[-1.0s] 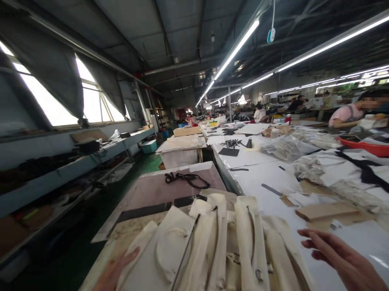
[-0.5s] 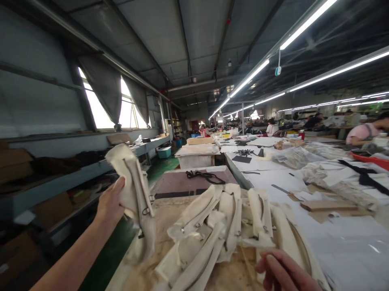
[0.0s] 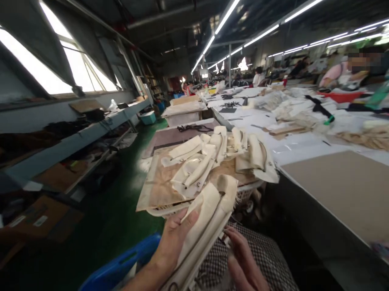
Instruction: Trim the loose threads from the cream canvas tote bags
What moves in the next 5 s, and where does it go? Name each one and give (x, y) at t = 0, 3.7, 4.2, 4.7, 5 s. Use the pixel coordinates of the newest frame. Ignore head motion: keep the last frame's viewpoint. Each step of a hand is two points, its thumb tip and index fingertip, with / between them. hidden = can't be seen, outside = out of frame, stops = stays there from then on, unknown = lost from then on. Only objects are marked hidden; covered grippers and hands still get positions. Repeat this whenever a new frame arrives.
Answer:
cream canvas bag: (204, 230) (204, 269) (191, 276) (207, 269) (206, 273)
right hand: (230, 255)/(225, 235) (217, 231)/(217, 236) (211, 229)/(212, 236) (222, 244)/(216, 248) (222, 241)/(214, 244)

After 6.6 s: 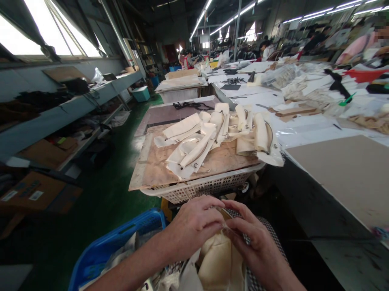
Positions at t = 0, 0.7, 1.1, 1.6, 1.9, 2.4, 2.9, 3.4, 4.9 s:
cream canvas bag: (214, 260) (216, 252) (216, 250) (214, 249) (214, 249) (214, 250) (205, 257) (207, 273) (198, 259)
left hand: (223, 225)/(224, 231) (220, 215)/(219, 220) (220, 215)/(221, 219) (222, 213)/(222, 219) (222, 216)/(218, 219) (221, 231)/(224, 209) (192, 265)/(194, 224) (178, 273)/(178, 261) (193, 226)/(196, 229)
right hand: (227, 229)/(220, 234) (231, 232)/(226, 224) (230, 230)/(225, 224) (228, 229)/(224, 222) (226, 226)/(226, 229) (220, 219)/(222, 223) (221, 217)/(218, 222) (218, 213)/(213, 207) (208, 219)/(203, 227)

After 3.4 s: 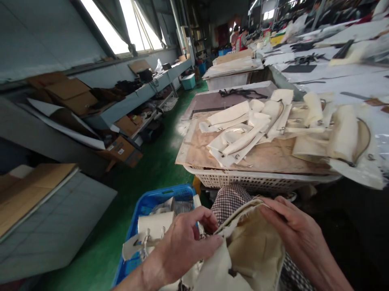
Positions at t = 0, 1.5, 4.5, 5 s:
cream canvas bag: (243, 255) (237, 239) (246, 242) (252, 244)
left hand: (217, 240)/(217, 231) (235, 208)/(238, 213) (252, 207)/(248, 209) (259, 214)/(256, 213)
right hand: (262, 208)/(255, 200) (252, 209)/(243, 214) unknown

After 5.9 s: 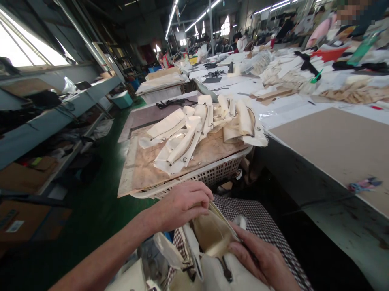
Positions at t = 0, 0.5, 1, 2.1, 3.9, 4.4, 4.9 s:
cream canvas bag: (214, 251) (215, 248) (213, 249) (197, 254) (230, 215) (202, 220) (215, 244)
left hand: (210, 209)/(207, 214) (216, 206)/(210, 208) (216, 208)/(210, 211) (200, 213)/(194, 214) (187, 225)/(209, 225) (188, 232)/(197, 225) (203, 241)/(197, 250)
right hand: (233, 246)/(224, 224) (234, 242)/(221, 224) (219, 231)/(219, 242) (215, 242)/(202, 225) unknown

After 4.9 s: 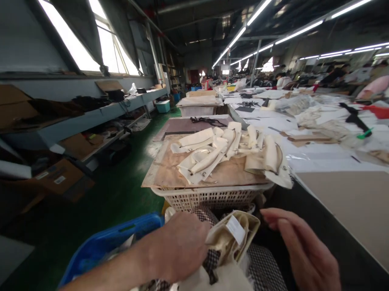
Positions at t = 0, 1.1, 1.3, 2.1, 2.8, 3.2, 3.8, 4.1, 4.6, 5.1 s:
cream canvas bag: (226, 255) (219, 273) (220, 270) (222, 273) (223, 265) (223, 263) (224, 265) (225, 268) (227, 270) (226, 278)
left hand: (217, 246)/(210, 253) (207, 251)/(205, 254) (201, 251)/(203, 257) (234, 247)/(243, 238) (235, 233)/(241, 235) (241, 238)/(240, 235) (242, 237)/(239, 233) (242, 241)/(239, 235) (244, 238)/(241, 234) (243, 238)/(245, 236)
right hand: (277, 223)/(268, 214) (238, 235)/(241, 242) (236, 243)/(239, 247) (242, 240)/(237, 242) (250, 246)/(246, 247) (253, 244)/(247, 245) (252, 246)/(247, 245) (253, 245)/(248, 245) (251, 247)/(249, 251) (252, 250)/(250, 260)

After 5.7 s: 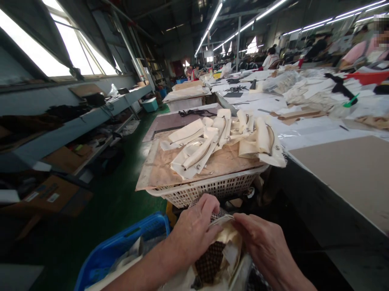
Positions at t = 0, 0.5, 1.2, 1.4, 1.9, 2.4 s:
cream canvas bag: (216, 259) (208, 258) (203, 261) (205, 261) (207, 258) (206, 258)
left hand: (215, 226)/(220, 218) (208, 229)/(210, 224) (189, 231)/(187, 235) (189, 231)/(188, 236) (190, 229)/(194, 236) (195, 229)/(199, 237)

